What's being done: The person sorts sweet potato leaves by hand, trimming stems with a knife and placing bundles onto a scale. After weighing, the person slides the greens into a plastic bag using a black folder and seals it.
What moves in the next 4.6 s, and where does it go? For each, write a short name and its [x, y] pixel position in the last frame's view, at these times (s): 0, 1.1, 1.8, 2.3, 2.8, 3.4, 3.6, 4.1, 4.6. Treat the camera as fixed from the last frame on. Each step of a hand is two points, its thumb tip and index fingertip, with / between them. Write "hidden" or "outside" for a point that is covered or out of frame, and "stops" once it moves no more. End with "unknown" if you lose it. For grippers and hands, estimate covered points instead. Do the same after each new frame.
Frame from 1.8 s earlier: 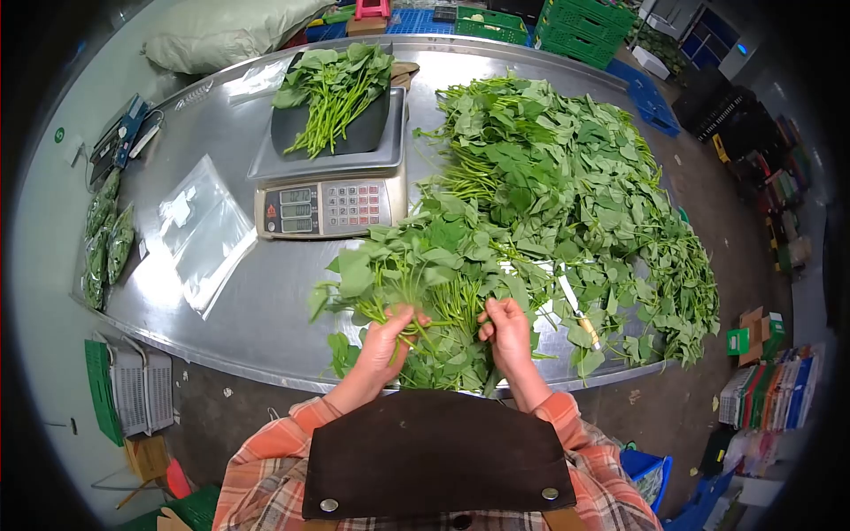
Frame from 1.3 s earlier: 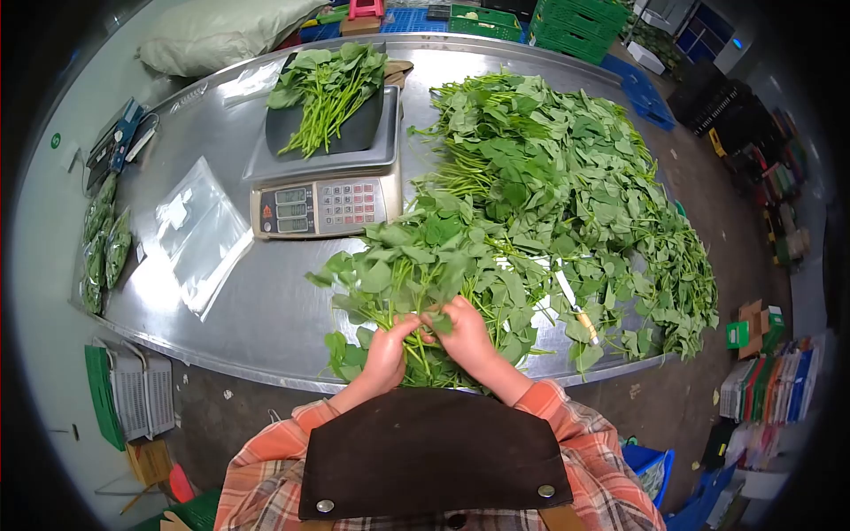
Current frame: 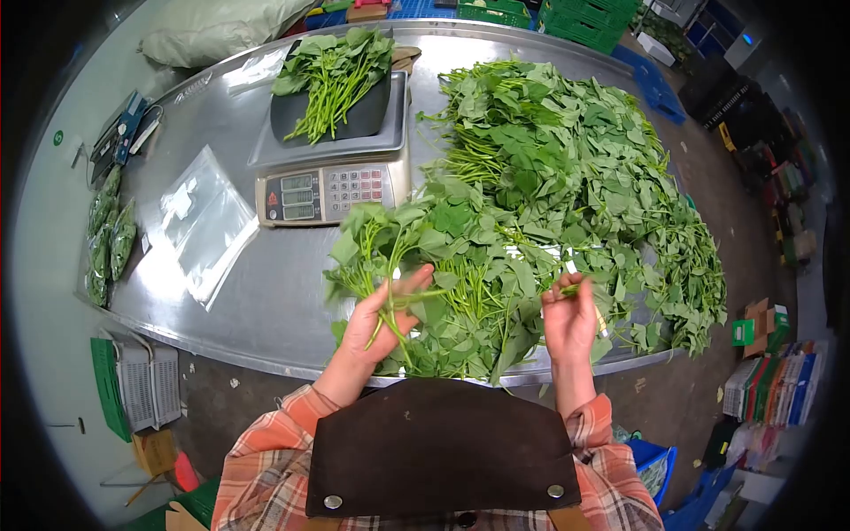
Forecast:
bunch of sweet potato leaves: [379, 265] [369, 270] [362, 280] [381, 274] [341, 272] [336, 262] [343, 255] [378, 271] [401, 270]
left hand: [393, 278]/[408, 281] [405, 288]/[429, 300] [405, 300]/[415, 302] [435, 298]/[443, 295] [379, 282]/[381, 287] [358, 273]/[371, 272] [366, 278]/[380, 278] [428, 289]/[434, 287] [434, 309]/[438, 313]
right hand: [565, 285]/[556, 272] [424, 343]/[428, 313] [516, 238]/[519, 233] [441, 310]/[446, 312] [479, 270]/[499, 234] [531, 259]/[527, 269] [536, 263]/[539, 267] [448, 325]/[446, 309] [448, 296]/[438, 296]

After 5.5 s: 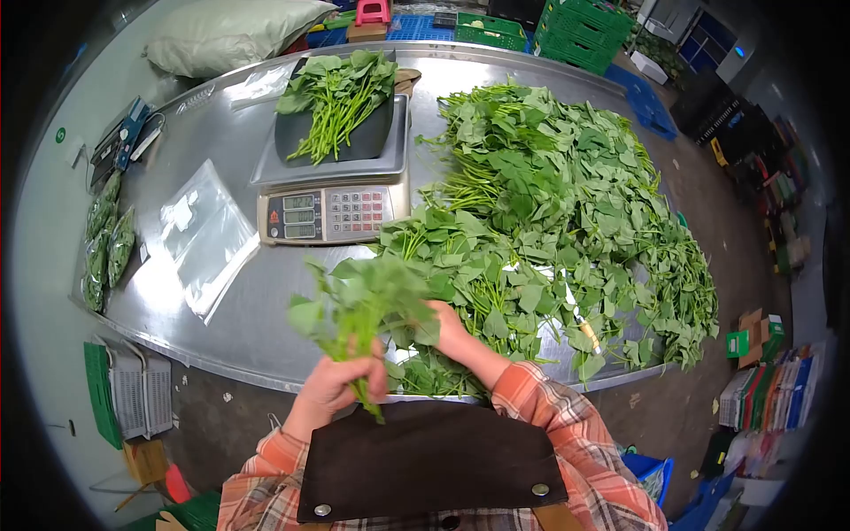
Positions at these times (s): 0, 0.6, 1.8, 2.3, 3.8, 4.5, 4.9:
bunch of sweet potato leaves: [359, 312] [401, 283] [342, 257] [369, 285] [383, 274] [377, 277] [399, 280]
left hand: [370, 357]/[380, 350] [433, 316]/[433, 313] [370, 293]/[369, 291] [404, 314]/[407, 309] [408, 290]/[414, 297] [415, 310]/[418, 306] [440, 321]/[437, 312]
right hand: [409, 316]/[411, 310] [443, 344]/[444, 334] [427, 313]/[418, 308] [416, 314]/[414, 319] [539, 346]/[525, 327] [508, 315]/[506, 323] [446, 335]/[453, 324]

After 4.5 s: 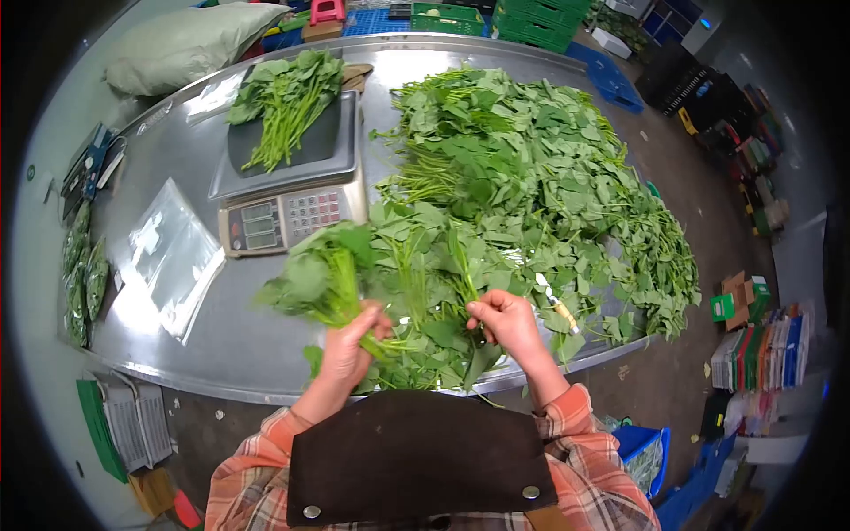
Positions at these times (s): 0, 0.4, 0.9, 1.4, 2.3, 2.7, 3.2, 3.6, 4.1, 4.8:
bunch of sweet potato leaves: [329, 281] [354, 282] [281, 279] [316, 277] [331, 275] [353, 277] [186, 126] [289, 94] stops
bunch of sweet potato leaves: hidden hidden hidden hidden hidden hidden hidden hidden [411, 262] [397, 275]
left hand: [374, 310]/[378, 305] [402, 318]/[399, 309] [323, 289]/[322, 286] [360, 305]/[359, 300] [364, 300]/[364, 288] [388, 320]/[387, 302] [239, 138]/[244, 146] [309, 121]/[268, 119] [334, 179]/[333, 187] [412, 318]/[412, 311]
right hand: [472, 305]/[471, 313] [410, 333]/[417, 319] [484, 317]/[481, 312] [499, 291]/[503, 287] [414, 358]/[415, 346] [392, 303]/[394, 302] [506, 257]/[502, 261] [575, 284]/[592, 272] [413, 308]/[428, 302] [422, 348]/[429, 340]

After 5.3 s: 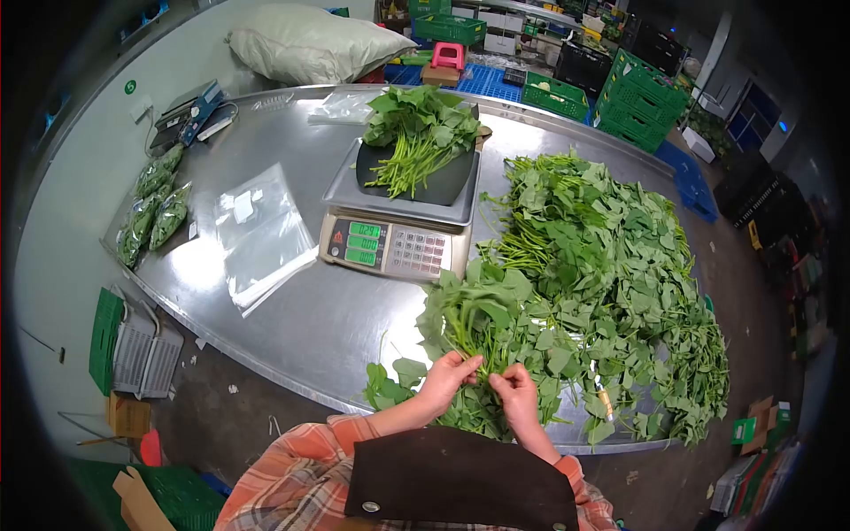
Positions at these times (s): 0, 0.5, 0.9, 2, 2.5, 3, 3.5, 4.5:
bunch of sweet potato leaves: [475, 319] [464, 325] [415, 309] [446, 313] [462, 328] [459, 318] [482, 325] [487, 308]
left hand: [479, 359]/[477, 361] [483, 366]/[486, 363] [443, 344]/[449, 342] [465, 366]/[465, 354] [468, 371]/[471, 376] [470, 363]/[463, 357] [482, 376]/[482, 377] [501, 355]/[502, 359]
right hand: [492, 377]/[501, 383] [476, 388]/[478, 392] [571, 358]/[563, 357] [546, 373]/[550, 377] [483, 369]/[488, 364] [482, 376]/[490, 370] [500, 374]/[501, 371] [536, 364]/[544, 363]

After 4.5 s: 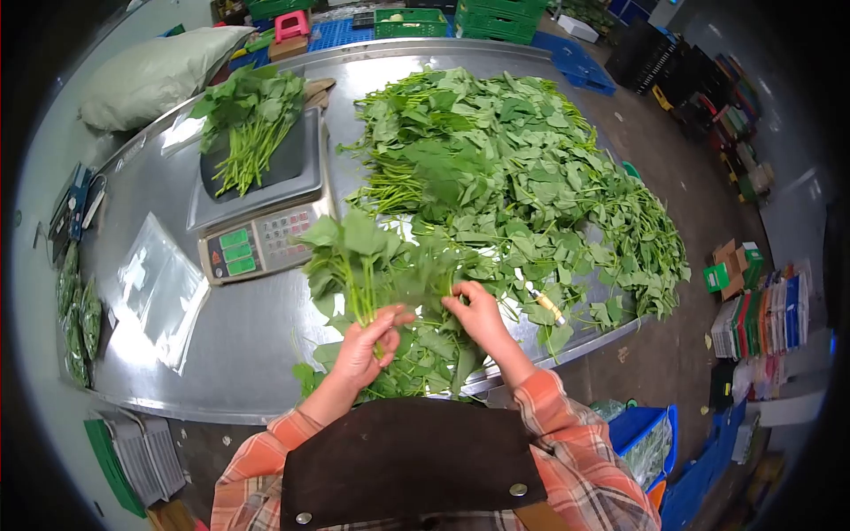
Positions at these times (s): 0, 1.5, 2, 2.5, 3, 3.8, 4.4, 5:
bunch of sweet potato leaves: [356, 268] [252, 254] [263, 260] [307, 258] [330, 279] [341, 279] [293, 289] [289, 293]
left hand: [391, 312]/[399, 315] [304, 285]/[314, 292] [304, 288]/[315, 292] [345, 304]/[354, 303] [352, 309]/[363, 314] [376, 324]/[378, 316] [310, 318]/[315, 310] [339, 313]/[350, 311]
right hand: [447, 300]/[456, 296] [483, 309]/[493, 275] [435, 346]/[428, 353] [449, 299]/[445, 308] [448, 318]/[458, 314] [414, 344]/[411, 301] [415, 299]/[423, 293] [474, 268]/[471, 268]

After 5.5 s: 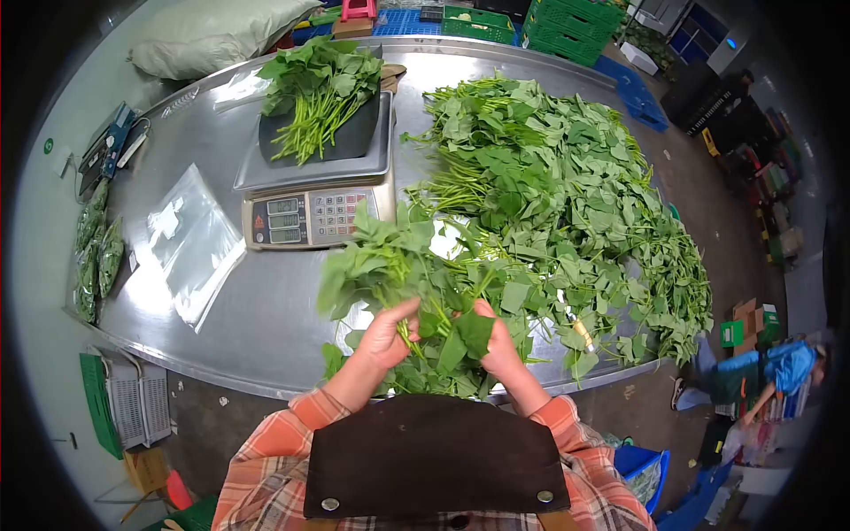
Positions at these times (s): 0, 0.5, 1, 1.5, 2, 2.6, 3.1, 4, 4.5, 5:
bunch of sweet potato leaves: [379, 272] [365, 260] [372, 267] [397, 253] [382, 261] [398, 272] [375, 263] [400, 263] [340, 261] [340, 296]
left hand: [413, 300]/[414, 299] [404, 296]/[398, 298] [413, 302]/[415, 287] [427, 305]/[425, 303] [419, 296]/[418, 293] [427, 316]/[427, 304] [397, 290]/[408, 289] [444, 319]/[439, 304] [364, 279]/[364, 277] [375, 343]/[380, 336]
right hand: [460, 326]/[459, 321] [519, 324]/[524, 317] [455, 304]/[458, 311] [434, 321]/[443, 305] [455, 300]/[460, 301] [454, 324]/[451, 313] [451, 324]/[446, 329] [463, 308]/[452, 309] [479, 318]/[468, 314] [551, 315]/[553, 317]

